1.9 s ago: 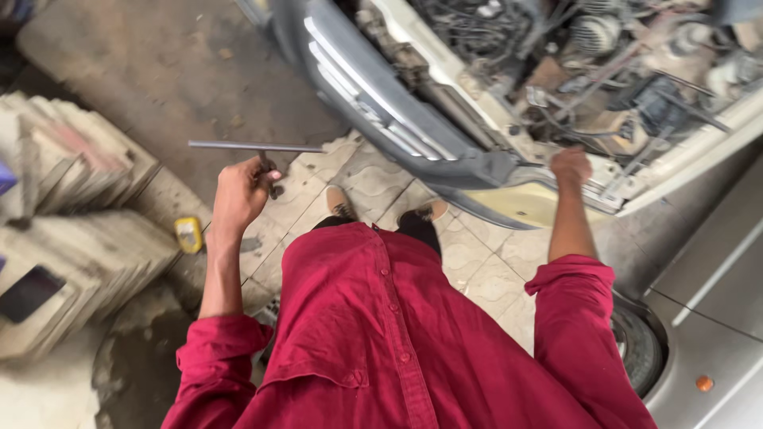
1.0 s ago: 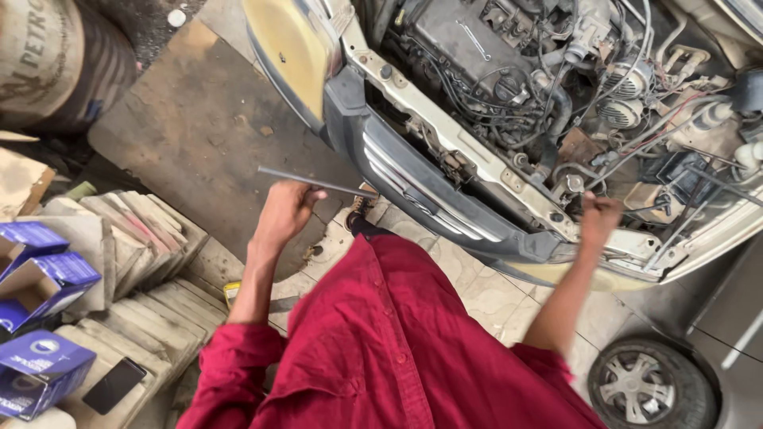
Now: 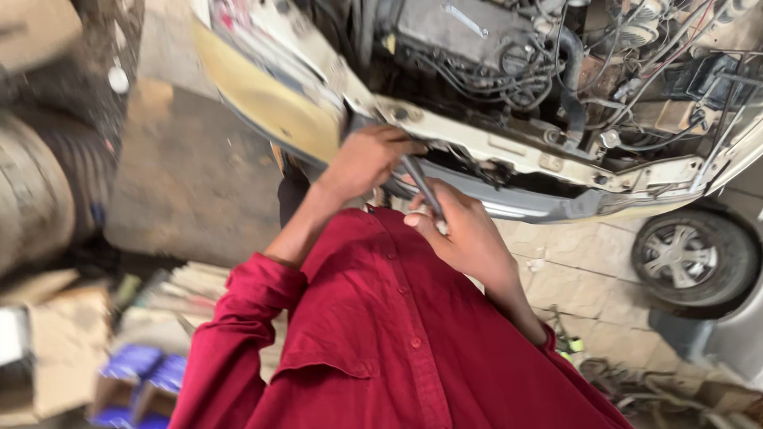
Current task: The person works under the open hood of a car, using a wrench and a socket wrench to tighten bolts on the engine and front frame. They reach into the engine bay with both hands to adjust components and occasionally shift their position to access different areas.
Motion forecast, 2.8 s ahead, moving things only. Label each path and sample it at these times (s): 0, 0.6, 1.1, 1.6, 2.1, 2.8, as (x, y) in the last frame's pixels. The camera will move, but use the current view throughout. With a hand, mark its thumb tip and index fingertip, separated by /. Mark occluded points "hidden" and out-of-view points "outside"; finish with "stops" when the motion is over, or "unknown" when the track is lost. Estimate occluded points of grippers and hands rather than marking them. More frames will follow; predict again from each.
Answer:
T-handle socket wrench: (417, 179) (348, 151) (371, 163) (381, 173) (403, 188) (411, 201)
left hand: (398, 161)/(422, 146) (351, 146)/(359, 137) (315, 100)/(326, 53) (293, 48)/(302, 21) (296, 31)/(300, 15) (310, 46)/(321, 32)
right hand: (411, 218)/(414, 178) (329, 183)/(335, 168) (370, 204)/(366, 205) (389, 226)/(378, 220) (412, 239)/(396, 230) (414, 242)/(404, 233)

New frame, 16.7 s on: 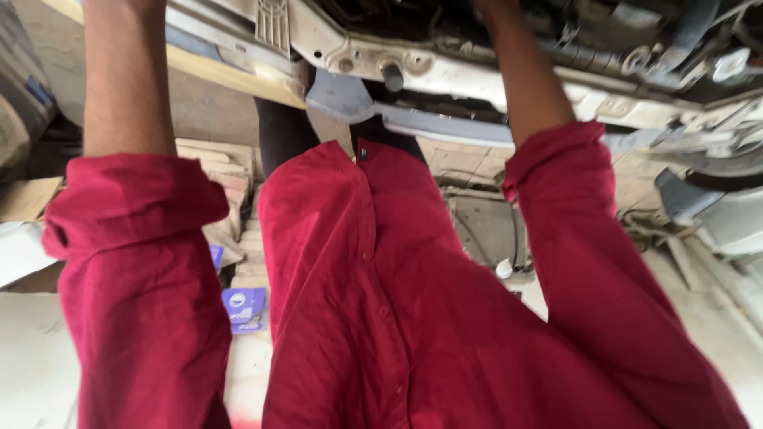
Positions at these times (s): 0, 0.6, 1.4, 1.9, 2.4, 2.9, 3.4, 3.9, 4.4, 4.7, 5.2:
T-handle socket wrench: hidden outside (567, 248) (664, 209) (699, 172) (714, 146) (719, 141) outside outside outside (752, 132)

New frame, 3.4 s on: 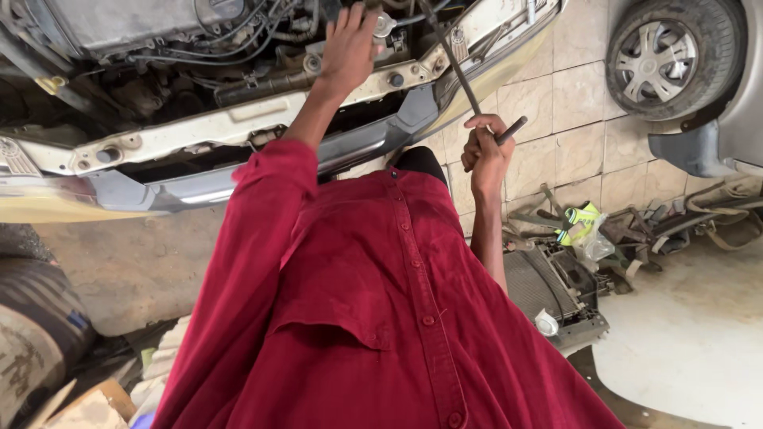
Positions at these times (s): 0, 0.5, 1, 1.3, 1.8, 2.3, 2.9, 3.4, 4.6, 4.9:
T-handle socket wrench: (460, 74) (506, 28) outside (497, 14) (500, 53) (491, 60) (494, 64) (489, 57) stops
silver radiator cap: (381, 24) hidden hidden hidden hidden hidden (369, 25) stops
left hand: (385, 40)/outside (374, 54)/(362, 11) (371, 39)/(360, 12) (366, 48)/(375, 17) (376, 42)/(385, 16) outside (378, 5)/(340, 20) (373, 7)/(350, 21) (372, 4)/(341, 15) (372, 5)/(344, 17)
right hand: (482, 127)/(472, 129) (532, 67)/(524, 73) (531, 32)/(522, 40) (525, 53)/(516, 59) (521, 95)/(511, 97) (513, 106)/(502, 107) (516, 111)/(506, 111) (520, 107)/(510, 108) stops

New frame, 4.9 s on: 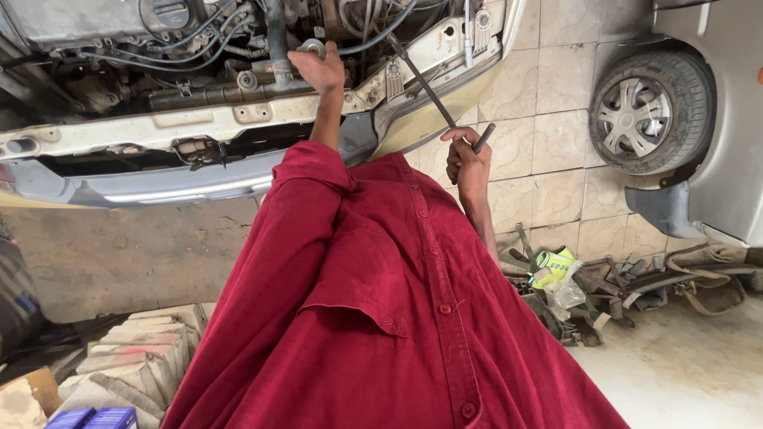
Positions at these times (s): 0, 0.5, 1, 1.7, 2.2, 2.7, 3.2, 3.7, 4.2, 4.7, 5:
silver radiator cap: (311, 50) hidden hidden hidden hidden (313, 32) (310, 37) hidden hidden hidden hidden
left hand: (331, 32)/(302, 40) (340, 52)/(314, 22) (319, 61)/(340, 36) (326, 65)/(333, 29) (337, 59)/(329, 32) (339, 51)/(312, 44) (324, 28)/(317, 31) (314, 67)/(333, 46) (328, 60)/(317, 25) (306, 69)/(329, 47) (325, 70)/(317, 41)
right hand: (458, 143)/(447, 141) (465, 142)/(453, 143) (465, 137)/(453, 137) (467, 133)/(454, 134) (466, 137)/(452, 136) (463, 138)/(449, 138) (460, 140)/(447, 139) (458, 142)/(445, 141) (457, 144)/(442, 140) (451, 138)/(436, 137) (446, 142)/(431, 139)

